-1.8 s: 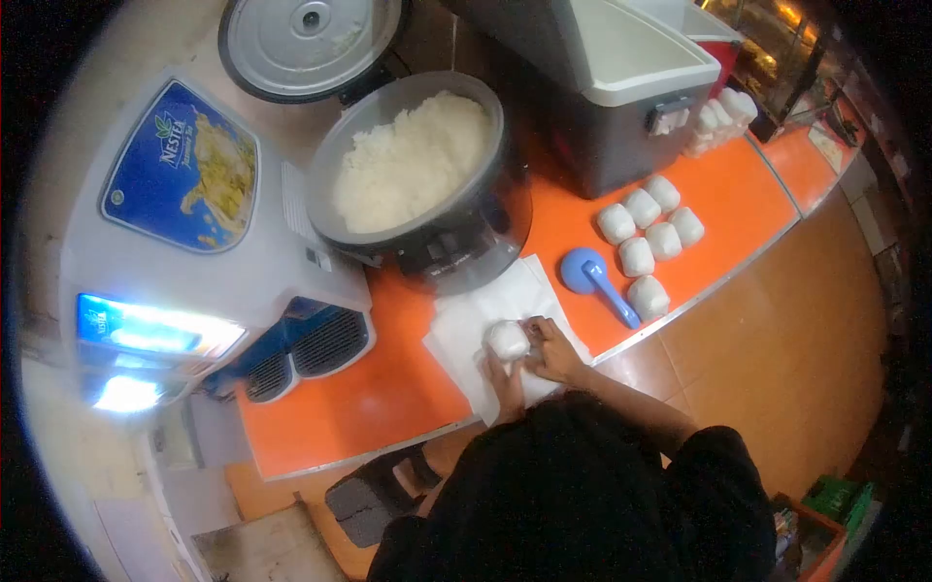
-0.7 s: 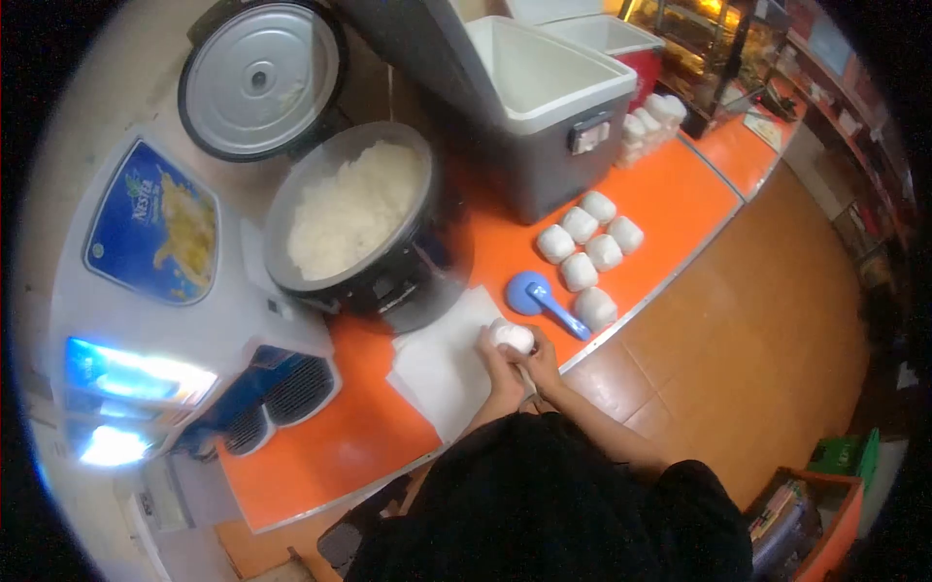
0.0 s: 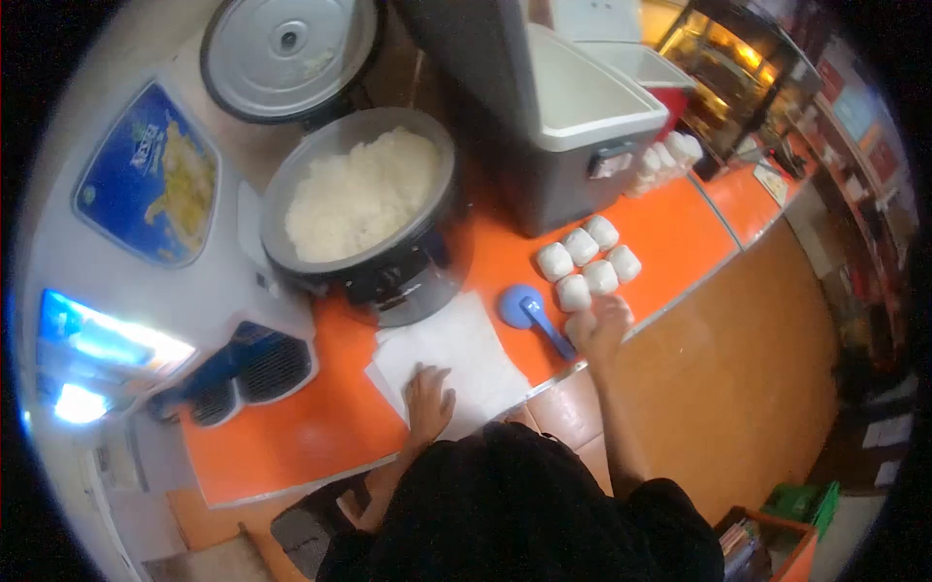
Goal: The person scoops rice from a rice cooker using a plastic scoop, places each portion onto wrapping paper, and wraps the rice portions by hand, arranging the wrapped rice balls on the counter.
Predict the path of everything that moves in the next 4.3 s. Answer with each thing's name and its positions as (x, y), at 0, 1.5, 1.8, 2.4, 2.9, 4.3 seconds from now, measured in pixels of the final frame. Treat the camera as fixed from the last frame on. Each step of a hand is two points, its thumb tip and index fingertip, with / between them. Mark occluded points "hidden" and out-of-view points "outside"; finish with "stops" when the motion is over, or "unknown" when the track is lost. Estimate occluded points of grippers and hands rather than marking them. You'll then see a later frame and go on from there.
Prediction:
blue plastic rice scoop: (532, 313) (344, 228) (362, 224) (341, 192) (356, 226) (437, 381)
left hand: (452, 392)/(448, 372) (370, 288)/(324, 283) (370, 285)/(325, 282) (372, 286)/(330, 279) (368, 287)/(330, 280) (447, 412)/(400, 362)
right hand: (577, 317)/(597, 300) (349, 221)/(348, 205) (367, 221)/(372, 203) (355, 180)/(349, 166) (363, 222)/(365, 202) (465, 392)/(431, 369)

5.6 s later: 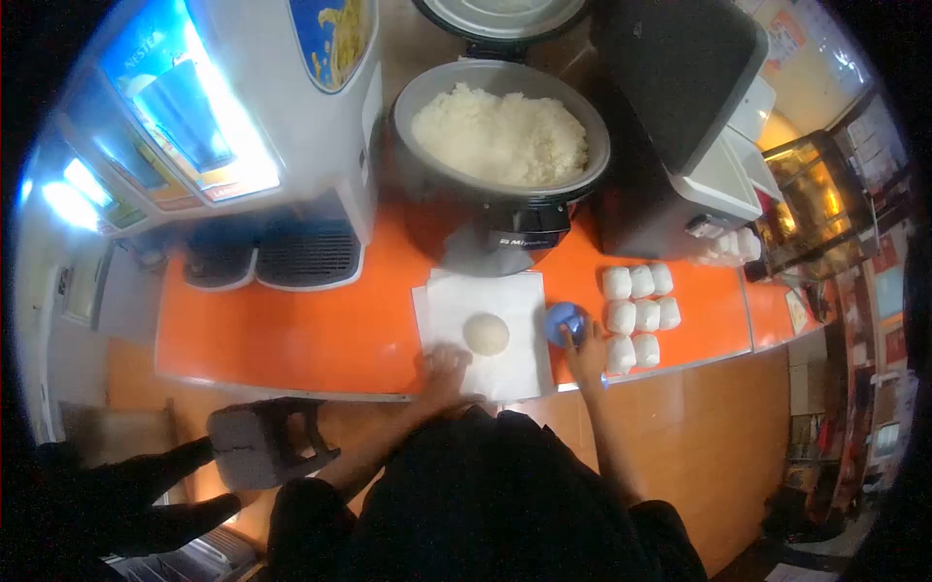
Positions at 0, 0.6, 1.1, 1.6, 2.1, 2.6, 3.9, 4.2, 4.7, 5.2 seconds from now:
rice portion in white paper: (486, 335) (486, 335) (487, 331) (482, 336) (486, 339) (491, 328) (499, 331) (507, 344) (487, 343) (482, 319)
left hand: (485, 401)/(466, 358) (482, 376)/(473, 375) (449, 353)/(442, 351) (426, 333)/(433, 343) (435, 353)/(433, 352) (449, 336)/(468, 313) (496, 364)/(502, 337) (489, 368)/(499, 343) (463, 353)/(470, 341) (474, 311)/(473, 303)
right hand: (566, 329)/(581, 310) (502, 384)/(503, 371) (536, 342)/(538, 341) (539, 325)/(546, 316) (493, 367)/(487, 337) (495, 364)/(485, 337) (537, 318)/(533, 306) (523, 353)/(517, 334) (512, 342)/(506, 328) (493, 316)/(487, 299)

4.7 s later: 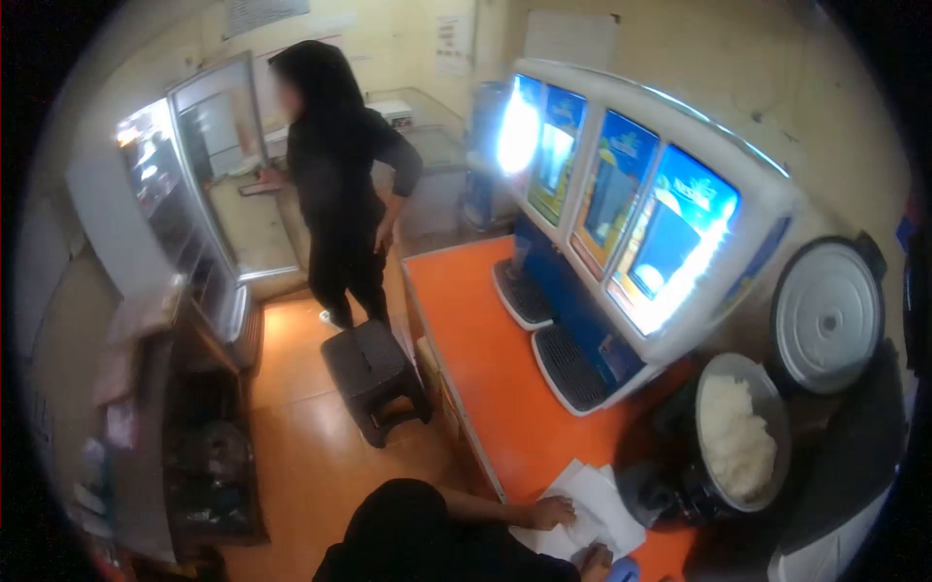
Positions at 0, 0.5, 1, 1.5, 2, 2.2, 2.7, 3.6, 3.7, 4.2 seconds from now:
blue plastic rice scoop: (623, 572) (623, 572) (623, 572) (623, 572) (623, 572) (623, 572) (623, 572) (623, 572) (623, 572) (786, 504)
rice portion in white paper: (580, 533) (595, 520) (577, 529) (579, 536) (579, 531) (578, 522) (601, 544) outside outside outside
left hand: (557, 521)/(570, 521) (593, 511)/(598, 507) (568, 526)/(578, 518) (591, 523)/(588, 517) (604, 519)/(599, 511) (597, 512)/(599, 501) (574, 537)/(570, 541) (568, 535)/(584, 528) (567, 534)/(582, 527) (629, 501)/(638, 467)
right hand: (588, 549)/(597, 539) (603, 525)/(614, 513) (595, 515)/(608, 501) (593, 512)/(608, 498) (585, 513)/(602, 500) (580, 512)/(599, 499) (592, 540)/(592, 539) outside outside (776, 528)/(795, 521)

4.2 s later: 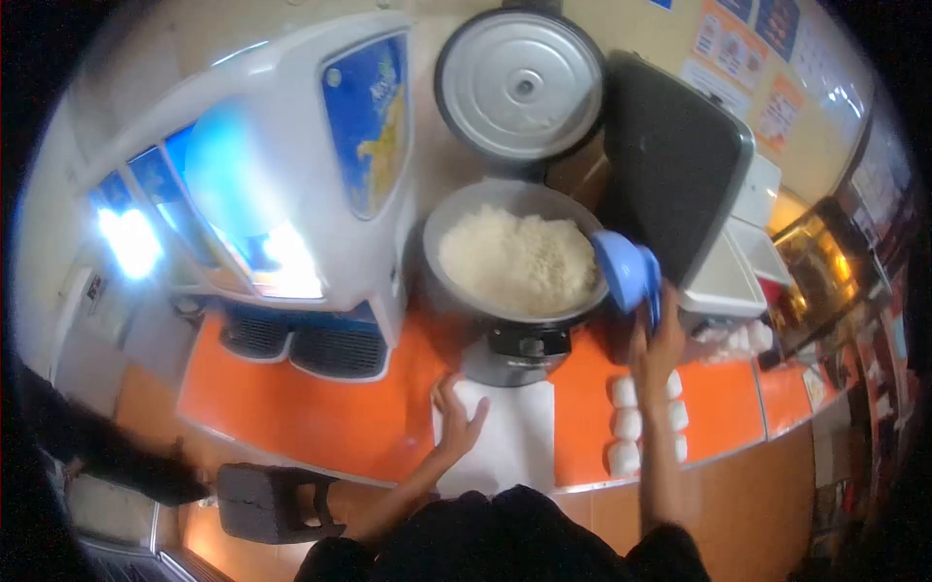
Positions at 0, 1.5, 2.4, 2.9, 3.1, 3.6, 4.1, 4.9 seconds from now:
blue plastic rice scoop: (631, 274) (475, 265) (487, 245) (494, 286) (515, 291) (538, 264) (526, 437) (486, 444)
rice portion in white paper: hidden hidden hidden hidden hidden (533, 270) (516, 426) hidden
left hand: (487, 401)/(460, 374) (527, 351)/(492, 316) (524, 349)/(495, 319) (527, 350)/(498, 318) (525, 351)/(496, 319) (531, 345)/(492, 323) (480, 461)/(474, 411) (483, 466)/(466, 408)
right hand: (645, 304)/(659, 281) (500, 267)/(499, 259) (509, 245)/(504, 227) (519, 294)/(525, 275) (543, 300)/(549, 282) (582, 271)/(586, 276) (535, 457)/(529, 458) (476, 441)/(492, 424)

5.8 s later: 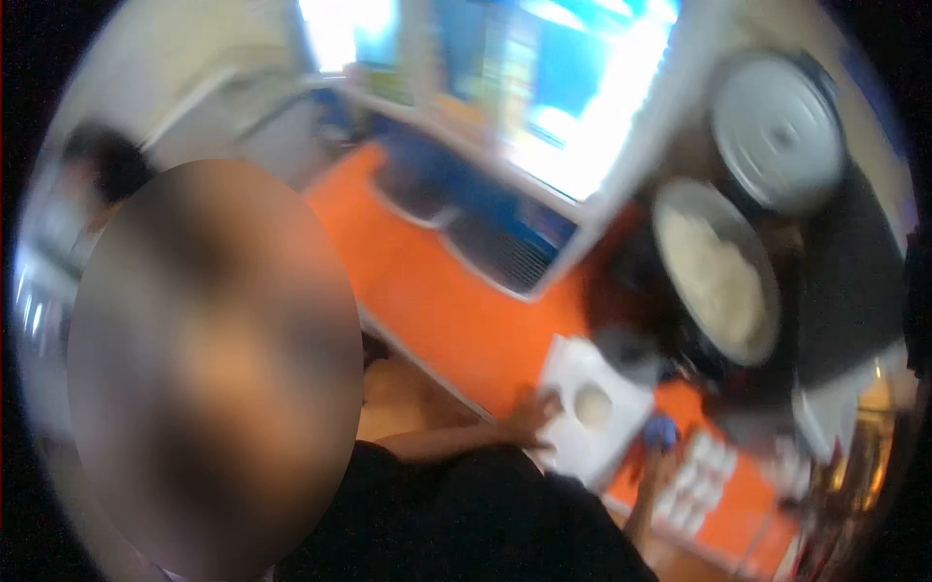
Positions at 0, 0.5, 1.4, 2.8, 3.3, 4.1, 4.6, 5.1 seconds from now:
left hand: (553, 448)/(558, 409) (561, 445)/(563, 432) (570, 447)/(568, 440) (576, 443)/(572, 439) (571, 437)/(569, 429) (548, 381)/(543, 389) (539, 410)/(531, 430) (559, 389)/(564, 381)
right hand: (657, 432)/(672, 431) (570, 401)/(588, 386) (568, 412)/(585, 395) (561, 418)/(581, 400) (577, 439)/(594, 418) (631, 421)/(625, 434) (585, 448)/(595, 424) (584, 444)/(597, 419)

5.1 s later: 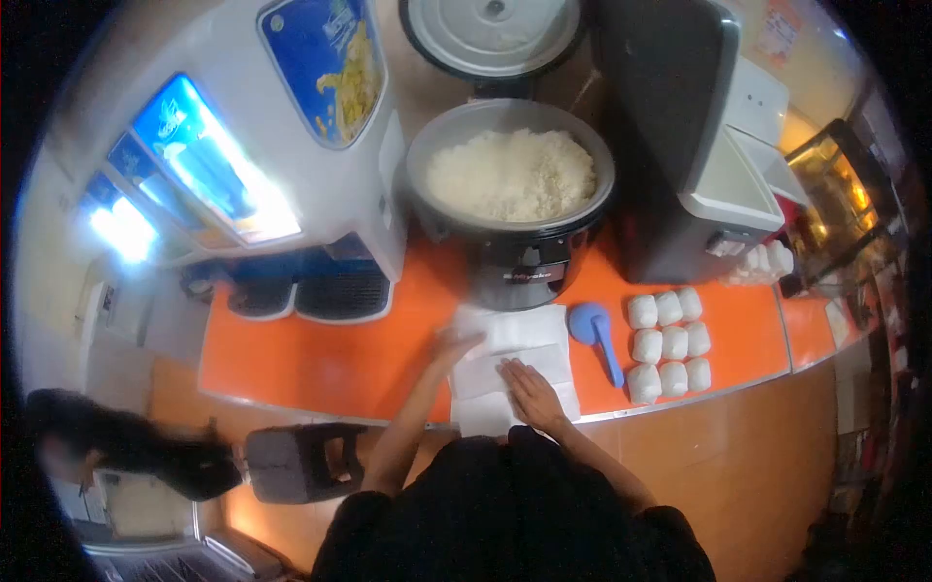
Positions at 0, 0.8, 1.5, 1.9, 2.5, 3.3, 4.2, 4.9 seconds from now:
rice portion in white paper: (510, 368) (516, 365) (510, 367) (506, 361) (509, 374) (513, 375) (490, 377) (724, 371)
left hand: (466, 362)/(468, 352) (512, 376)/(522, 362) (484, 382)/(488, 377) (482, 358)/(482, 338) (501, 377)/(497, 367) (510, 350)/(503, 347) (498, 367)/(489, 355) (509, 390)/(510, 376)
right hand: (514, 393)/(504, 366) (521, 399)/(512, 381) (541, 377)/(535, 368) (533, 360)/(527, 332) (502, 379)/(509, 369) (493, 373)/(494, 361) (468, 391)/(470, 367) (729, 366)/(729, 372)

